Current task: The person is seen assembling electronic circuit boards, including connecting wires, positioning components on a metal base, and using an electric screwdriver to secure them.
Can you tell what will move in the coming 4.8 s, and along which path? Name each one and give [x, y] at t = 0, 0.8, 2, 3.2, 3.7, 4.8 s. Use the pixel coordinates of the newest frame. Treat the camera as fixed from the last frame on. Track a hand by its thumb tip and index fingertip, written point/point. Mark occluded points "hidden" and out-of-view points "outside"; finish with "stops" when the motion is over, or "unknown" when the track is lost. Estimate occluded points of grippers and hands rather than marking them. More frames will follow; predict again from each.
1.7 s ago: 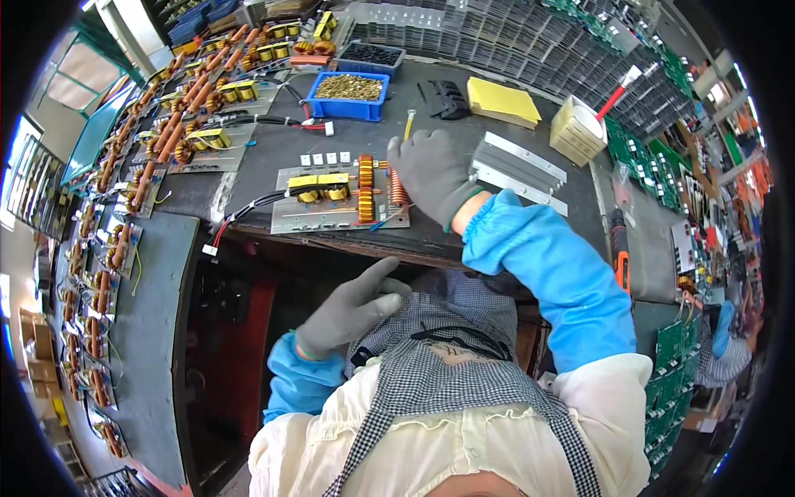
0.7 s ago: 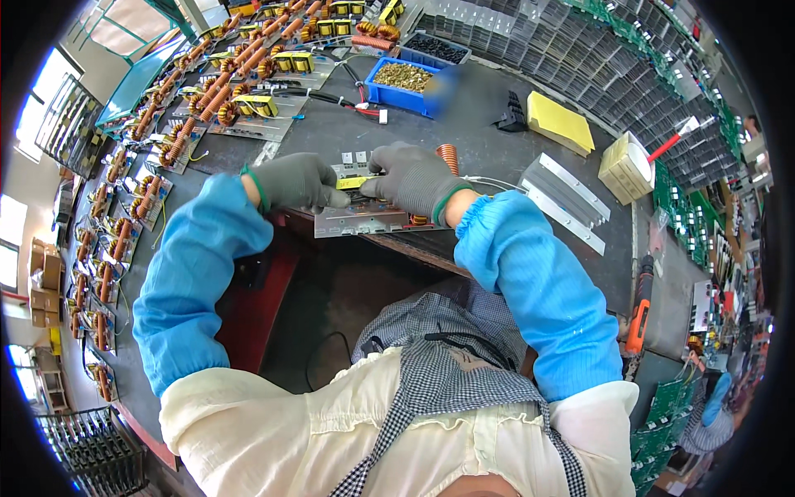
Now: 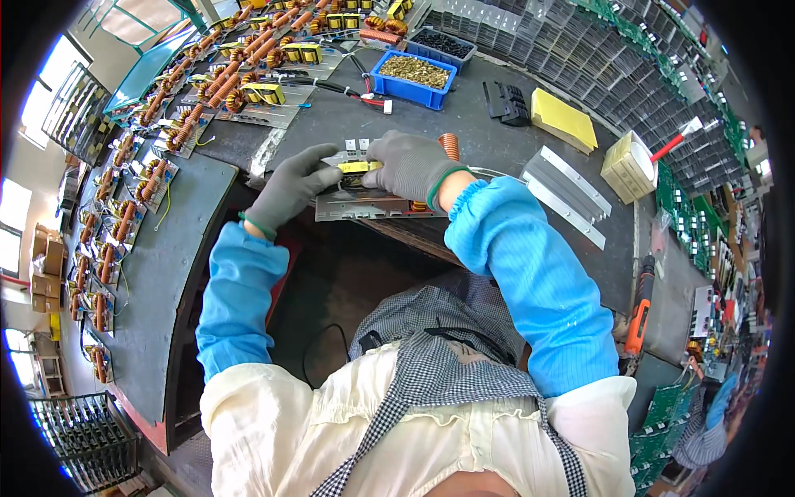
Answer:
green circuit board with coils, yellow transformers and wires: [379, 184] [381, 183] [392, 173] [391, 187] [399, 186] [393, 191]
left hand: [342, 176]/[343, 155] [350, 194]/[359, 156] [352, 193]/[357, 162] [377, 184]/[380, 164] [376, 192]/[377, 170] [386, 191]/[395, 161]
right hand: [370, 180]/[376, 165] [371, 181]/[379, 162] [363, 171]/[368, 154] [397, 182]/[381, 158] [421, 186]/[401, 154] [441, 212]/[434, 183]

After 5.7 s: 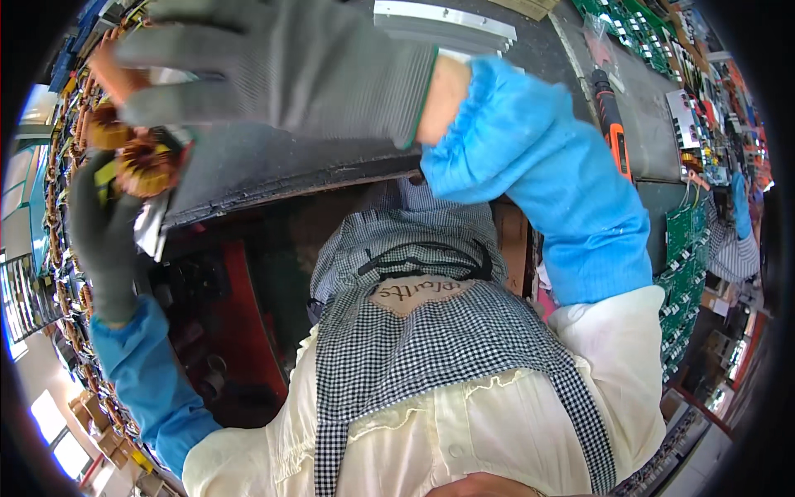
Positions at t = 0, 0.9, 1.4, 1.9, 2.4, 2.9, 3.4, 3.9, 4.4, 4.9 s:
green circuit board with coils, yellow transformers and wires: [143, 155] hidden [534, 35] [526, 39] [506, 53] stops

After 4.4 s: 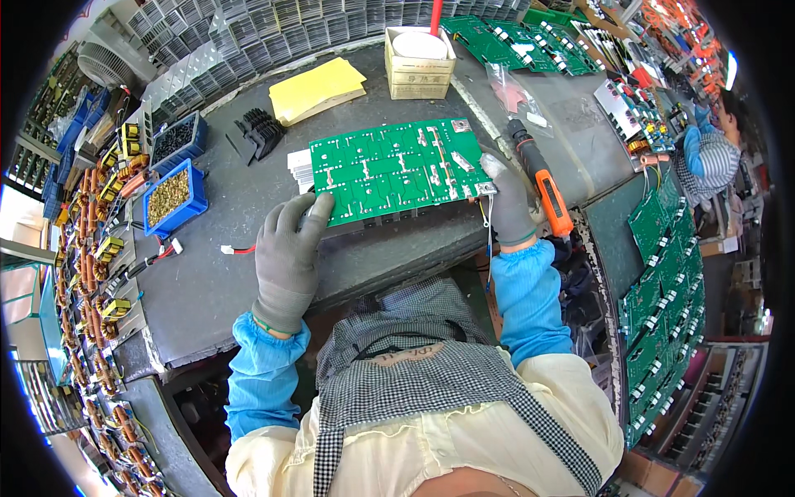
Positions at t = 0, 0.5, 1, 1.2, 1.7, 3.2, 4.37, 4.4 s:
green circuit board with coils, yellow transformers and wires: [400, 170] [399, 168] [398, 166] [390, 167] [371, 169] [402, 163] stops
left hand: [311, 234]/[328, 195] [310, 229]/[328, 192] [311, 228]/[329, 193] [315, 229]/[328, 195] [324, 230]/[313, 184] [158, 160]/[162, 159] [364, 161]/[360, 177] [365, 160]/[363, 176]
right hand: [486, 161]/[467, 148] [485, 160]/[465, 149] [493, 157]/[472, 148] [493, 187]/[507, 150] [346, 255]/[335, 209] [345, 255]/[343, 219] [532, 172]/[519, 160] [526, 173]/[512, 163]

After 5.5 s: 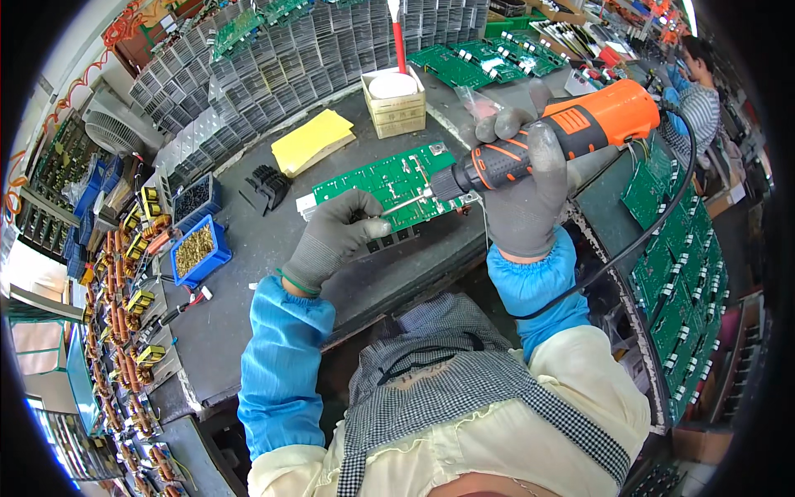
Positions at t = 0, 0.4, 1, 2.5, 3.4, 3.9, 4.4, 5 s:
orange and black electric screwdriver: [547, 140] [542, 142] [535, 129] [517, 55] [542, 114] [553, 99] [451, 114] [327, 98]
left hand: [385, 230]/[377, 219] [387, 222]/[378, 216] [383, 216]/[378, 202] [366, 207]/[367, 203] [363, 212]/[362, 204] [356, 205]/[347, 175] [330, 187]/[342, 172] [330, 184]/[340, 173]
right hand: [539, 133]/[531, 88] [526, 136]/[521, 94] [518, 119]/[511, 84] [424, 100]/[435, 69] [475, 120]/[486, 65] [498, 97]/[486, 75] [403, 142]/[417, 68] [290, 164]/[300, 122]

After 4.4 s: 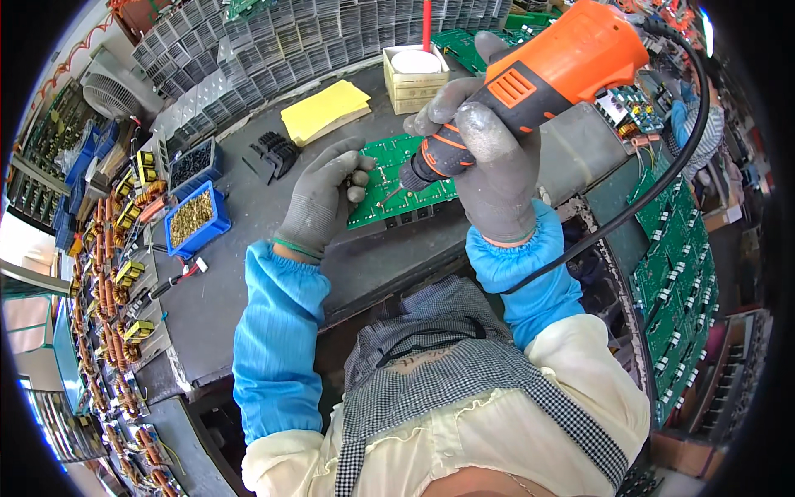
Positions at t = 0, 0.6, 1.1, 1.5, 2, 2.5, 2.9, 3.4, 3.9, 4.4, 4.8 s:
orange and black electric screwdriver: [522, 93] [392, 54] [469, 14] [570, 83] [537, 85] [527, 90] [556, 103] [554, 102] [555, 95] [575, 106] [559, 145]
left hand: [350, 156]/[362, 142] [350, 154]/[361, 143] [339, 150]/[350, 148] [347, 148]/[356, 144] [344, 141]/[358, 157] [347, 144]/[361, 161] [364, 151]/[370, 161] [399, 185]/[388, 187] [397, 191]/[387, 189] [382, 163]/[369, 146] [345, 210]/[332, 155]
right hand: [461, 113]/[473, 44] [334, 119]/[345, 78] [417, 79]/[422, 38] [508, 79]/[521, 71] [492, 78]/[494, 68] [484, 80]/[487, 71] [526, 89]/[537, 64] [527, 99]/[531, 66] [529, 88]/[532, 64] [575, 85]/[553, 87] [596, 136]/[564, 121]

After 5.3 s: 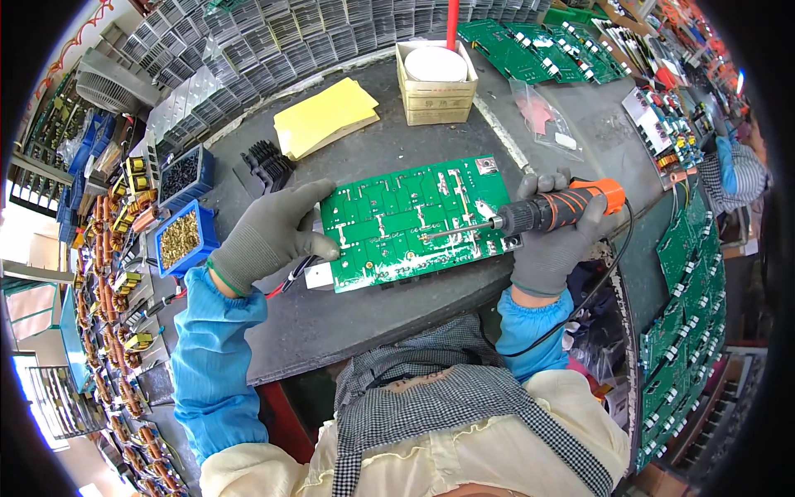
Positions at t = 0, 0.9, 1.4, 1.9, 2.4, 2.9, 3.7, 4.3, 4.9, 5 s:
orange and black electric screwdriver: [559, 207] [581, 109] [419, 48] [417, 40] [618, 134] [621, 143] [610, 152] [523, 86] [306, 54] [292, 56]
left hand: [334, 264]/[325, 187] [340, 260]/[334, 182] [339, 256]/[337, 182] [340, 249]/[331, 177] [383, 251]/[382, 193] [368, 229]/[370, 206] [364, 220]/[362, 197] [239, 220]/[201, 189] [361, 292]/[308, 193] [360, 292]/[306, 195]
right hand: [610, 205]/[569, 175] [547, 102]/[552, 42] [373, 76]/[383, 41] [346, 75]/[367, 60] [603, 125]/[555, 28] [616, 145]/[597, 30] [582, 156]/[586, 45] [419, 117]/[455, 29] [248, 110]/[292, 75] [238, 111]/[279, 73]

